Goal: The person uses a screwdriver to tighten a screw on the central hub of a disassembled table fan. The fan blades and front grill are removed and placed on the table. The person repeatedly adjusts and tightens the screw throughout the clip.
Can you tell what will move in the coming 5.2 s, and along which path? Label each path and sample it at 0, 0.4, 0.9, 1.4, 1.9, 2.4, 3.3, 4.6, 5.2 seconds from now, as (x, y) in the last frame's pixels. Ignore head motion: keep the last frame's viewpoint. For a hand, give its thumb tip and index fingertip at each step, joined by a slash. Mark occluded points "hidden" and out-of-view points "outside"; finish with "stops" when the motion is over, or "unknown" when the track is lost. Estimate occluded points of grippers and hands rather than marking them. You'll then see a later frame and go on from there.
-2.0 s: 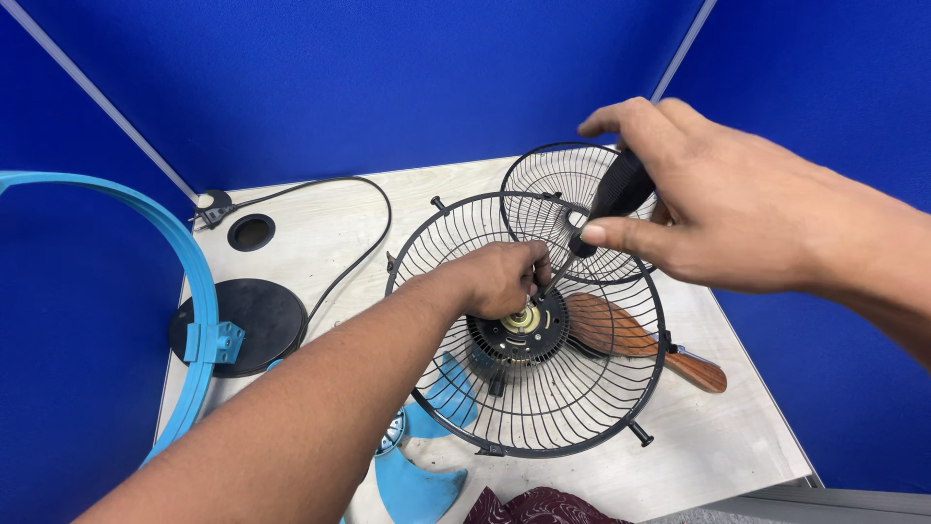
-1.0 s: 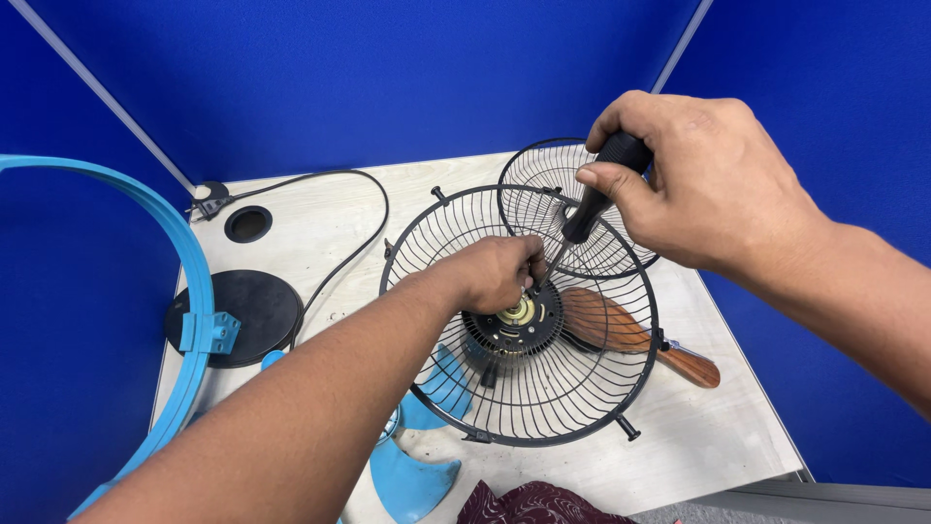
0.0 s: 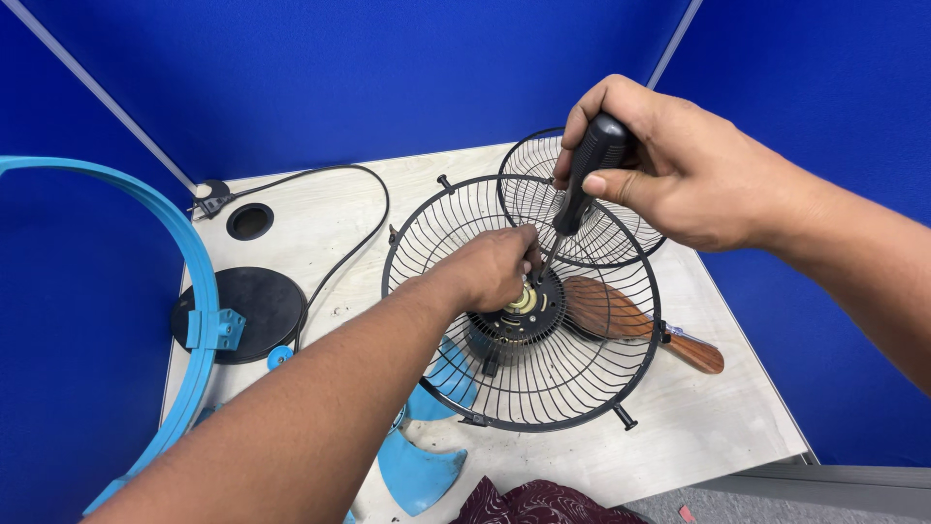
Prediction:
black-handled screwdriver: (582, 186) (584, 183) (576, 175) (575, 189) (581, 185) (584, 188) (579, 186) (571, 114) (493, 130)
left hand: (518, 270)/(529, 263) (519, 270)/(528, 263) (517, 268)/(528, 262) (514, 272)/(531, 263) (522, 269)/(532, 264) (496, 275)/(516, 241) (542, 340)/(499, 239) (283, 414)/(274, 420) (276, 365)/(271, 358)
right hand: (585, 183)/(572, 148) (577, 177)/(582, 135) (558, 157)/(587, 113) (571, 192)/(542, 138) (581, 175)/(570, 130) (579, 184)/(573, 136) (571, 184)/(575, 133) (574, 92)/(569, 45) (490, 127)/(499, 63)

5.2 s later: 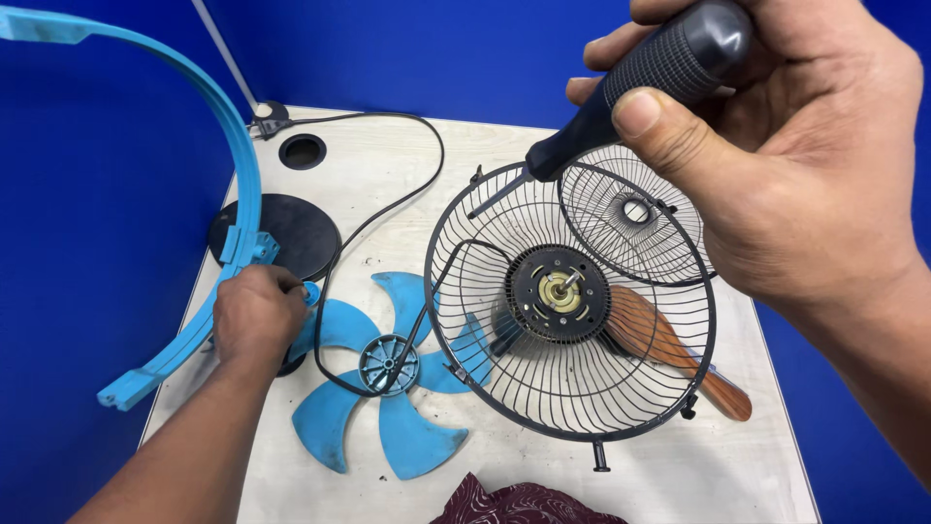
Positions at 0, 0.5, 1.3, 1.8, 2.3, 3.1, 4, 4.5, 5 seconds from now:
black-handled screwdriver: (618, 105) (615, 95) (671, 102) (737, 119) (765, 170) (800, 193) (785, 198) (719, 213) (673, 217)
small round blue cap: (310, 293) (309, 294) (328, 239) (352, 275) stops
left hand: (302, 296)/(299, 288) (302, 302)/(300, 291) (323, 249)/(336, 247) (302, 266)/(302, 278) (450, 243)/(452, 236) (516, 291)/(524, 281) (510, 294)/(519, 285) (519, 299)/(517, 283) (522, 295)/(520, 283)
right hand: (617, 100)/(651, 26) (619, 92)/(645, 17) (681, 93)/(712, 21) (766, 96)/(791, 33) (796, 149)/(824, 90) (833, 174)/(885, 112) (812, 186)/(848, 130) (731, 212)/(758, 150) (685, 216)/(702, 155)

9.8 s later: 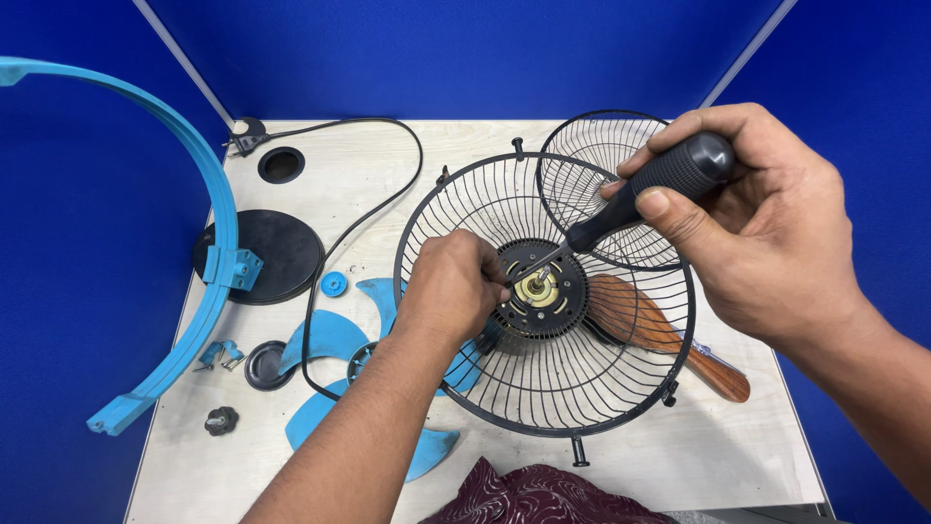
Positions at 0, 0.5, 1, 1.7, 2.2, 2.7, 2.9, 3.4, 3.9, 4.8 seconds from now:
black-handled screwdriver: (634, 199) (618, 202) (624, 201) (616, 199) (611, 205) (602, 204) (603, 203) (588, 201) (570, 190) (546, 182)
left hand: (505, 297)/(500, 285) (505, 296)/(498, 285) (504, 294)/(497, 282) (505, 297)/(497, 283) (505, 296)/(497, 282) (503, 296)/(497, 283) (501, 295)/(497, 283) (504, 299)/(500, 280) (507, 294)/(509, 271) (509, 283)/(514, 260)
right hand: (644, 198)/(658, 147) (628, 208)/(639, 150) (636, 206)/(647, 148) (626, 200)/(638, 141) (616, 214)/(624, 152) (606, 211)/(615, 150) (606, 213)/(615, 150) (571, 214)/(599, 147) (549, 208)/(598, 141) (551, 174)/(530, 100)

